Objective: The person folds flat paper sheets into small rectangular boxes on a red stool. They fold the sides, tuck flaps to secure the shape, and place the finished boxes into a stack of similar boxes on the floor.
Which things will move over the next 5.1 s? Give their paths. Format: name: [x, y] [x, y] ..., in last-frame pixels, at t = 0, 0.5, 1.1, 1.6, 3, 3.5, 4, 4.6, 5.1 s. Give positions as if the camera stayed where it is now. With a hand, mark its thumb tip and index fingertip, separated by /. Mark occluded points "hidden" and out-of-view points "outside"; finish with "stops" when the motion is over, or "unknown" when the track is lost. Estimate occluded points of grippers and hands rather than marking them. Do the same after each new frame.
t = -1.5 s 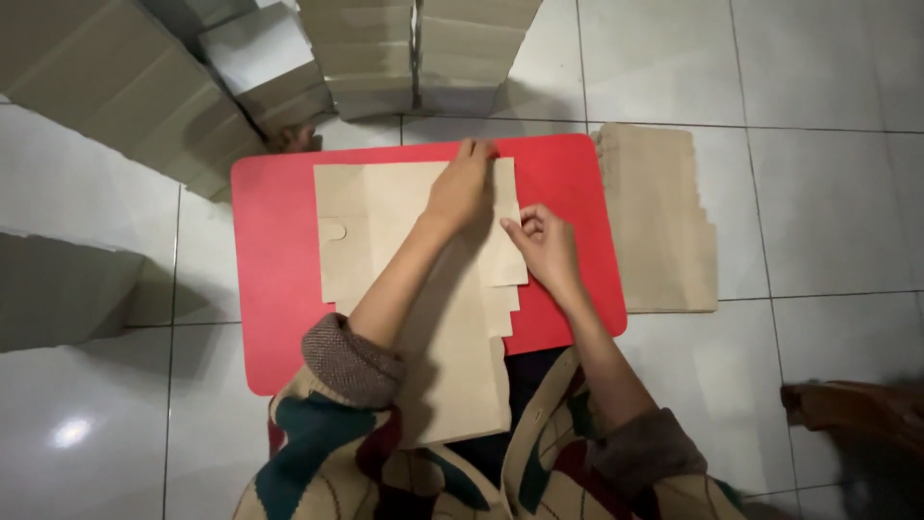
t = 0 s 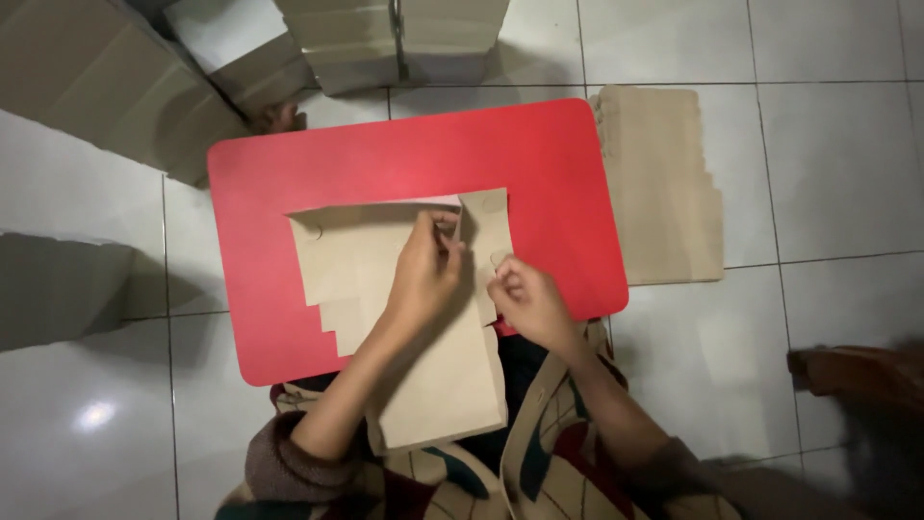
white and brown folding paper box: [404, 311] [402, 295] [397, 252] [389, 250] [361, 265] [368, 230] [336, 248] [357, 243] [356, 242]
left hand: [460, 245]/[455, 218] [472, 255]/[465, 241] [486, 314]/[469, 233] [450, 298]/[441, 299] [423, 236]/[418, 220] [428, 247]/[421, 217] [433, 238]/[382, 196] [433, 252]/[430, 241] [427, 256]/[427, 237]
right hand: [493, 284]/[497, 282] [472, 253]/[479, 252] [502, 237]/[502, 222] [477, 147]/[478, 143] [435, 237]/[444, 239] [478, 216]/[488, 213] [460, 240]/[462, 237] [451, 253]/[473, 260] [453, 256]/[453, 250]

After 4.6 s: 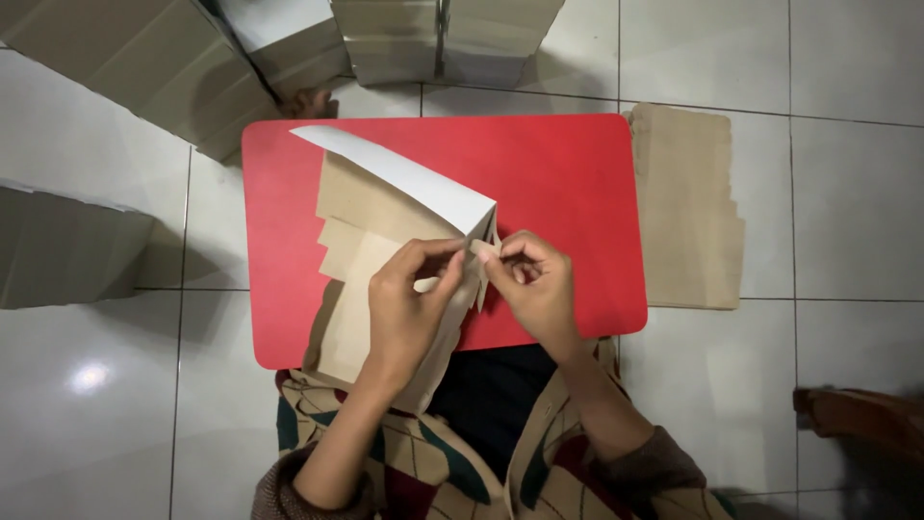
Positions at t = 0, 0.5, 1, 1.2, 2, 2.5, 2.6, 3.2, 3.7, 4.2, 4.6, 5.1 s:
white and brown folding paper box: [393, 238] [391, 237] [403, 239] [404, 242] [391, 211] [395, 211] [389, 215] [418, 227] [467, 223] [463, 227] [465, 231] [465, 240]
left hand: [466, 254]/[464, 243] [458, 257]/[460, 238] [466, 310]/[447, 258] [455, 310]/[448, 308] [455, 266]/[456, 254] [460, 270]/[459, 263] [453, 272]/[454, 265] [464, 302]/[458, 301] [422, 281]/[434, 271] [494, 298]/[474, 303] [505, 299]/[485, 312] [482, 265]/[476, 272]
right hand: [480, 256]/[500, 265] [481, 259]/[480, 253] [478, 255]/[495, 238] [491, 260]/[496, 255] [480, 271]/[480, 270] [469, 269]/[470, 267] [464, 272]/[470, 269] [562, 234]/[526, 184] [539, 283]/[527, 257] [496, 336]/[504, 244] [542, 321]/[571, 170] [546, 295]/[572, 175]

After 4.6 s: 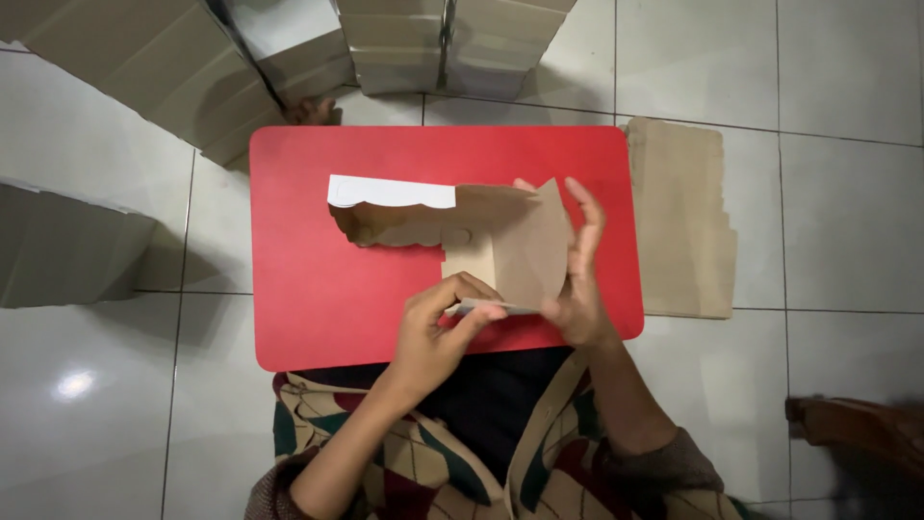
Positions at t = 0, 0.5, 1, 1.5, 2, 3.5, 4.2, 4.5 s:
white and brown folding paper box: [469, 238] [469, 247] [471, 244] [476, 249] [486, 251] [442, 236] [466, 229] [457, 229]
left hand: [508, 305]/[488, 317] [485, 272]/[479, 279] [488, 265]/[502, 239] [491, 239]/[490, 220] [505, 236]/[500, 238] [518, 274]/[493, 232] [513, 302]/[492, 282] [522, 289]/[488, 250]
right hand: [545, 326]/[572, 181] [548, 301]/[574, 186] [547, 320]/[515, 186] [523, 291]/[476, 194] [573, 236]/[607, 178] [531, 250]/[537, 262] [515, 267]/[590, 203] [500, 279]/[580, 203]

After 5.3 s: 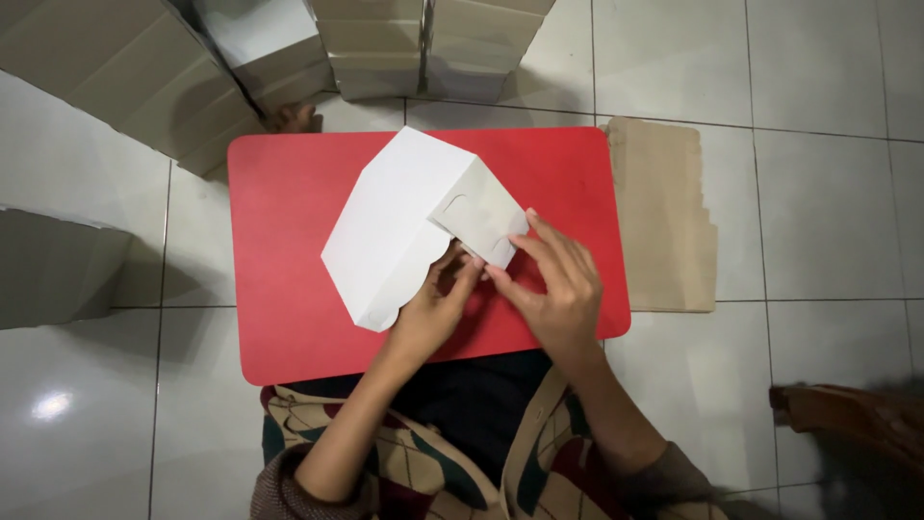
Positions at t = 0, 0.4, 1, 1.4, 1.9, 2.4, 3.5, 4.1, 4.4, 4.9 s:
white and brown folding paper box: [423, 224] [420, 224] [422, 223] [424, 224] [451, 240] [485, 236] [480, 245] [472, 246] stops
left hand: [494, 254]/[468, 240] [488, 234]/[461, 222] [486, 243]/[467, 242] [478, 255]/[461, 228] [523, 298]/[519, 227] [429, 278]/[378, 196] [461, 333]/[482, 234] [464, 337]/[490, 249] [509, 316]/[489, 251] [454, 308]/[422, 263]
right hand: [489, 263]/[512, 241] [503, 253]/[503, 250] [501, 252]/[501, 252] [490, 258]/[496, 254] [520, 251]/[557, 239] [531, 256]/[544, 226] [528, 283]/[546, 252] [527, 285]/[540, 260] [548, 260]/[543, 217] [528, 254]/[535, 225]

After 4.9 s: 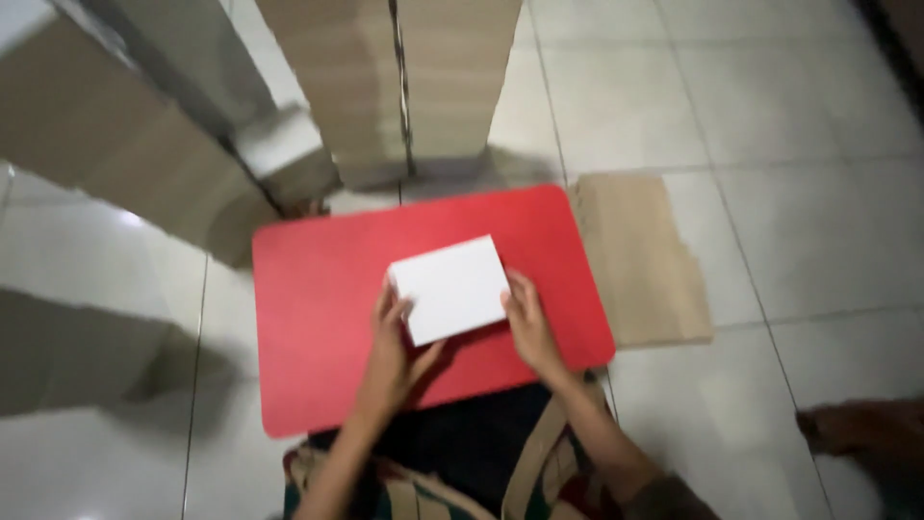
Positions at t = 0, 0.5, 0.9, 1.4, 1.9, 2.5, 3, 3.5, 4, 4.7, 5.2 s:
white and brown folding paper box: [450, 289] [504, 102] outside outside hidden hidden hidden hidden hidden hidden hidden
flat brown die-cut paper sheet: [642, 260] [642, 260] [642, 260] [642, 260] [642, 260] [642, 260] [632, 239] [634, 237] [633, 232] [635, 230] [652, 218]
left hand: [443, 343]/[410, 304] [441, 173]/[417, 121] outside [470, 53]/outside [633, 295]/[646, 258] [618, 332]/[614, 301] [611, 332]/[607, 300] [644, 329]/[644, 299] [647, 314]/[645, 314] [653, 290]/[654, 289] [669, 282]/[677, 276]
right hand: [505, 292]/[511, 268] [572, 162]/[585, 128] outside outside [687, 304]/[728, 283] [698, 329]/[719, 334] [703, 317]/[708, 322] [697, 309]/[689, 314] [660, 305]/[670, 303] [661, 296]/[660, 301] [683, 275]/[666, 279]

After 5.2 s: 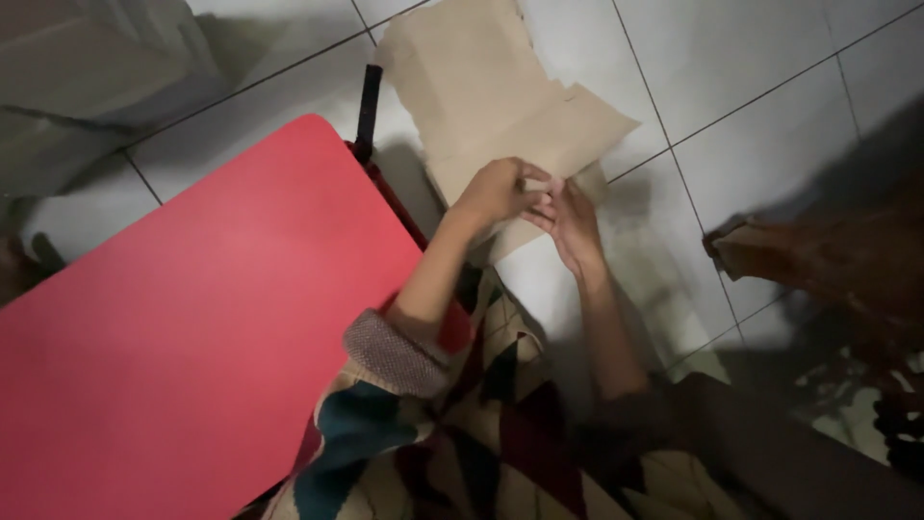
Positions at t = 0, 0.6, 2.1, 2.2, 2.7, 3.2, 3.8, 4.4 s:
flat brown die-cut paper sheet: [494, 116] [490, 128] hidden [222, 278] outside [105, 477] [108, 467] outside
left hand: [541, 199]/[551, 182] [539, 207]/[536, 177] [300, 74]/[321, 35] [193, 303]/[224, 258] outside/[305, 488] [214, 500]/[182, 477] [231, 466]/[146, 458] outside
right hand: [559, 174]/[542, 178] [554, 193]/[538, 200] [565, 183]/[551, 170] [527, 214]/[548, 175] [390, 460]/[366, 430] [368, 375]/[372, 354] [324, 395]/[335, 334] [394, 437]/[395, 403]

